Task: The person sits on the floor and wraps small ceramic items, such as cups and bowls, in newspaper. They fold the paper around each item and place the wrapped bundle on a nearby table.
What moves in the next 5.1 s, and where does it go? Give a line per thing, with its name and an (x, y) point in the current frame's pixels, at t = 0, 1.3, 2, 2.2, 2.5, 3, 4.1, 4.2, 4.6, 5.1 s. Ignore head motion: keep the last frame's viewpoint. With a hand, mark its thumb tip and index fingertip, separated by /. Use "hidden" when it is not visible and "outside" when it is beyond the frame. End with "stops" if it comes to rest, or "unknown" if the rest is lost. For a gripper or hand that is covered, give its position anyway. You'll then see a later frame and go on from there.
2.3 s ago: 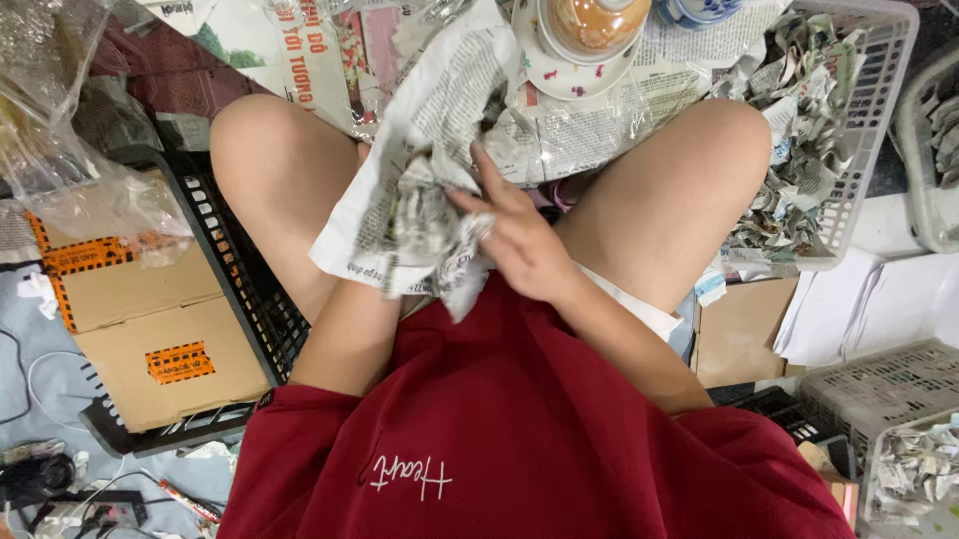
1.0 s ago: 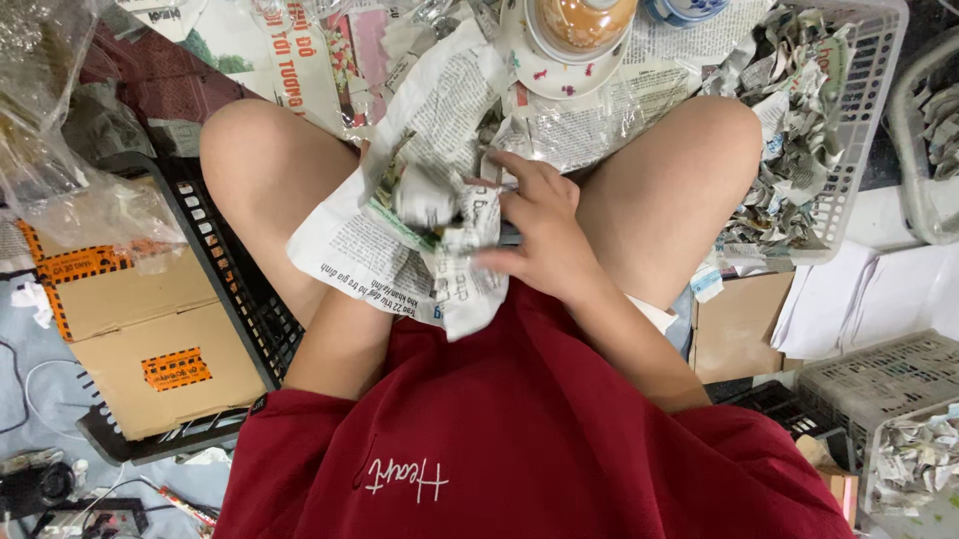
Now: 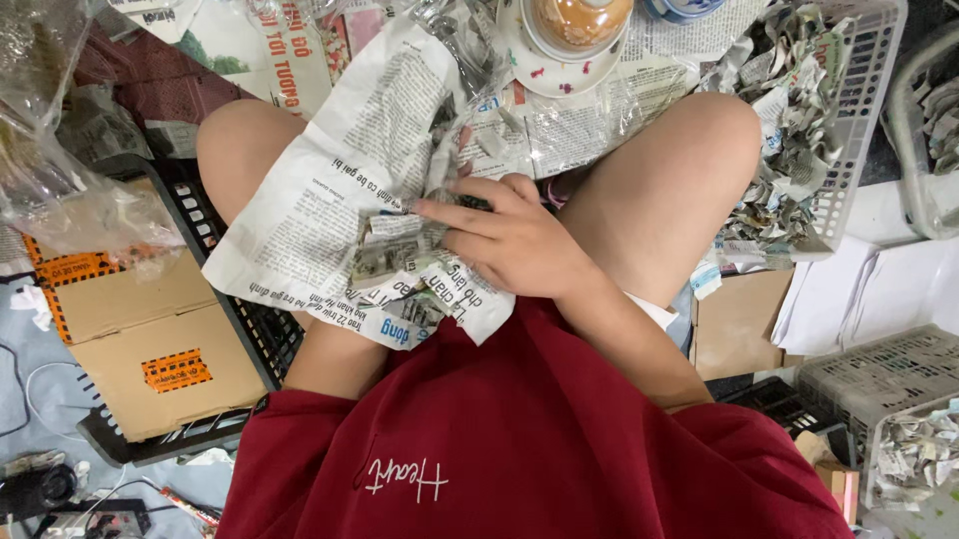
large newspaper sheet with green photo: (360, 202) (348, 183) (394, 207) (385, 190) (378, 198) (393, 200) (492, 186) (480, 186) (465, 187) (468, 192)
left hand: (417, 147)/(436, 124) (413, 159)/(430, 133) (420, 143)/(435, 118) (418, 155)/(433, 126) (420, 161)/(433, 132) (422, 152)/(433, 121) (546, 205)/(559, 158) (557, 251)/(549, 162) (532, 239)/(537, 160) (411, 183)/(339, 116)
right hand: (465, 250)/(455, 242) (495, 168)/(475, 163) (481, 170)/(471, 173) (481, 157)/(500, 141) (479, 178)/(467, 143) (494, 196)/(475, 178) (531, 208)/(491, 195) (555, 192)/(516, 155) (541, 192)/(525, 169) (585, 173)/(569, 158)

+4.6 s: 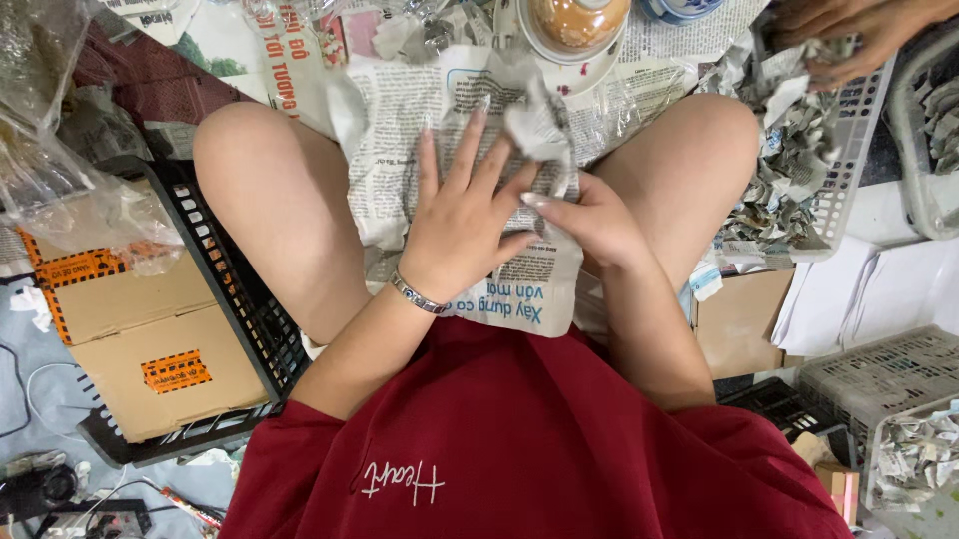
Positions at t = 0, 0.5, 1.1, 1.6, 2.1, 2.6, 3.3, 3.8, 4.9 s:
large newspaper sheet with green photo: (465, 187) (468, 192) (436, 367) (462, 199) (438, 174) (437, 167) (443, 173) (434, 195) (475, 212)
small crumpled newspaper piece: (432, 33) (432, 33) (432, 33) (398, 53) (394, 34) (389, 37) (446, 44) hidden hidden
left hand: (532, 239)/(536, 159) (411, 183)/(339, 117) (382, 226)/(379, 166) (430, 168)/(425, 124) (416, 148)/(399, 88) (411, 140)/(416, 100) (406, 126)/(412, 103) (414, 153)/(411, 134) (499, 158)/(471, 141)
right hand: (541, 192)/(525, 169) (586, 172)/(569, 158) (504, 132)/(508, 104) (468, 101)/(460, 108) (439, 79)/(483, 51) (448, 96)/(462, 52) (508, 128)/(520, 88) outside (513, 155)/(479, 137)

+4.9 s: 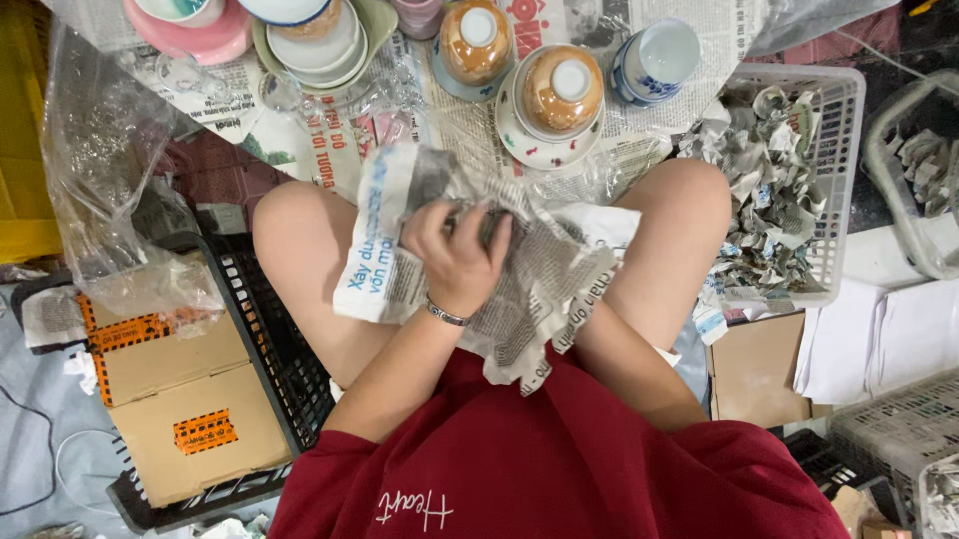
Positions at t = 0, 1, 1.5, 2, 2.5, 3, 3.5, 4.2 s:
large newspaper sheet with green photo: (487, 262) (479, 237) (479, 248) (506, 250) (500, 275) (494, 252) (482, 218) (483, 229)
left hand: (506, 216)/(482, 203) (440, 237)/(494, 203) (385, 226)/(451, 203) (482, 253)/(486, 234) (466, 250)/(477, 235) (476, 254)/(465, 200) (459, 223)/(409, 170) (466, 227)/(457, 213)
right hand: (518, 213)/(488, 200) (539, 206)/(498, 201) (526, 228)/(536, 183) (543, 235)/(534, 212) (550, 245)/(540, 237) (548, 228)/(530, 214) (511, 226)/(514, 193) (520, 244)/(519, 185)

